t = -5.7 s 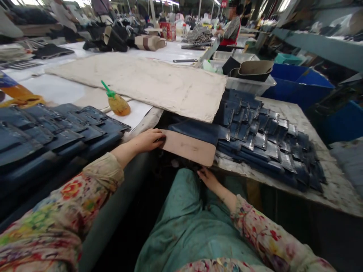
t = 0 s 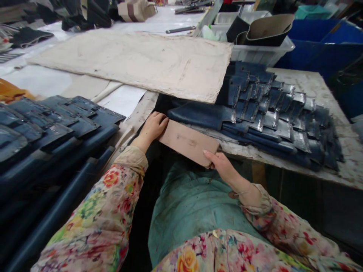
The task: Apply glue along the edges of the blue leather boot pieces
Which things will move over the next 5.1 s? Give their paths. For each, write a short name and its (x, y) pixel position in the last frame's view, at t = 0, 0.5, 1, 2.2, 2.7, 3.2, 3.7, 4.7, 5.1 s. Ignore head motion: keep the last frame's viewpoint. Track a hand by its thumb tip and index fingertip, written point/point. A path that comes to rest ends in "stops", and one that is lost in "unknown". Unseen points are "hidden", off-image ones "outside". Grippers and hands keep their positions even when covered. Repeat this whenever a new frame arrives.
tan wooden shaping board: (187, 142) (203, 134) (222, 140) (231, 139) (235, 138) (235, 140) (239, 136) (243, 135) (247, 136)
large cream work board: (142, 63) (142, 63) (142, 63) (142, 63) (142, 63) (132, 32) (147, 28) stops
left hand: (167, 117)/(167, 117) (170, 109)/(170, 116) (185, 115)/(185, 124) (200, 108)/(199, 113) (202, 112)/(200, 109) (188, 88)/(187, 82) (216, 125)/(216, 124) (241, 127)/(239, 119) (216, 109)/(214, 108)
right hand: (205, 150)/(209, 162) (233, 144)/(229, 152) (263, 146)/(251, 148) (271, 148)/(260, 156) (275, 151)/(261, 154) (277, 151)/(262, 152) (286, 144)/(276, 144) (266, 151)/(257, 150) (266, 152)/(255, 151)

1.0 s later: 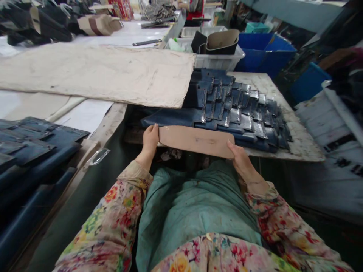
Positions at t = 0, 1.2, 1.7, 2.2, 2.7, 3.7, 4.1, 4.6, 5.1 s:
tan wooden shaping board: (196, 141) (205, 138) (208, 137) (209, 138) (211, 135) (214, 133) (216, 133) (217, 135) (220, 148)
large cream work board: (102, 73) (102, 73) (102, 73) (80, 50) (87, 48) (87, 48) (87, 48) (76, 37) (159, 66)
left hand: (157, 123)/(158, 131) (171, 115)/(171, 119) (172, 117)/(171, 115) (156, 97)/(155, 91) (188, 128)/(188, 127) (209, 126)/(207, 119) (184, 113)/(183, 113) (159, 100)/(158, 96) (203, 125)/(207, 129)
right hand: (227, 140)/(221, 144) (234, 141)/(229, 149) (239, 142)/(230, 147) (240, 143)/(231, 146) (245, 136)/(240, 136) (230, 144)/(225, 145) (230, 145)/(223, 146) (230, 144)/(223, 144) (237, 146)/(227, 151)

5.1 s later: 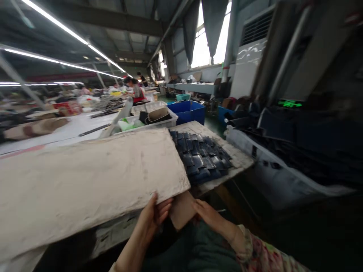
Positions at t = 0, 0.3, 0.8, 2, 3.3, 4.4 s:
large cream work board: (85, 185) (123, 172) (133, 170) (155, 163) stops
white plastic bin of leather pieces: (275, 170) (275, 170) (289, 173) (300, 172) (308, 200) (317, 208)
left hand: (159, 193)/(165, 194) (162, 197)/(168, 206) (189, 184)/(189, 178) unknown
right hand: (192, 202)/(190, 210) (282, 176)/(282, 174) (305, 185)/(320, 193) (334, 207)/(331, 205) (316, 225)/(321, 226) (308, 236)/(306, 232)

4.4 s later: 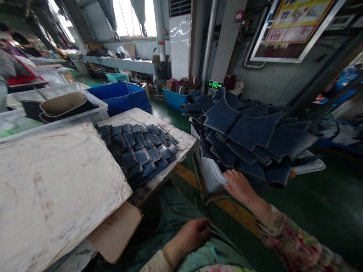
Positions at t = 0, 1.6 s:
white plastic bin of leather pieces: (227, 166) (185, 134)
stack of blue leather boot pieces: (238, 125) outside
left hand: (209, 231)/(213, 229) outside
right hand: (226, 184)/(225, 181) (60, 159)/(64, 154)

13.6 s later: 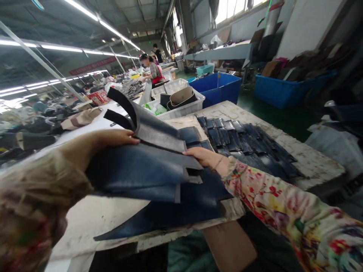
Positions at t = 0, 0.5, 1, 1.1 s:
stack of blue leather boot pieces: (150, 155) (149, 183) stops
right hand: (183, 157)/(182, 157) (186, 155)/(187, 155) (190, 160)/(188, 161) (189, 159)/(188, 161)

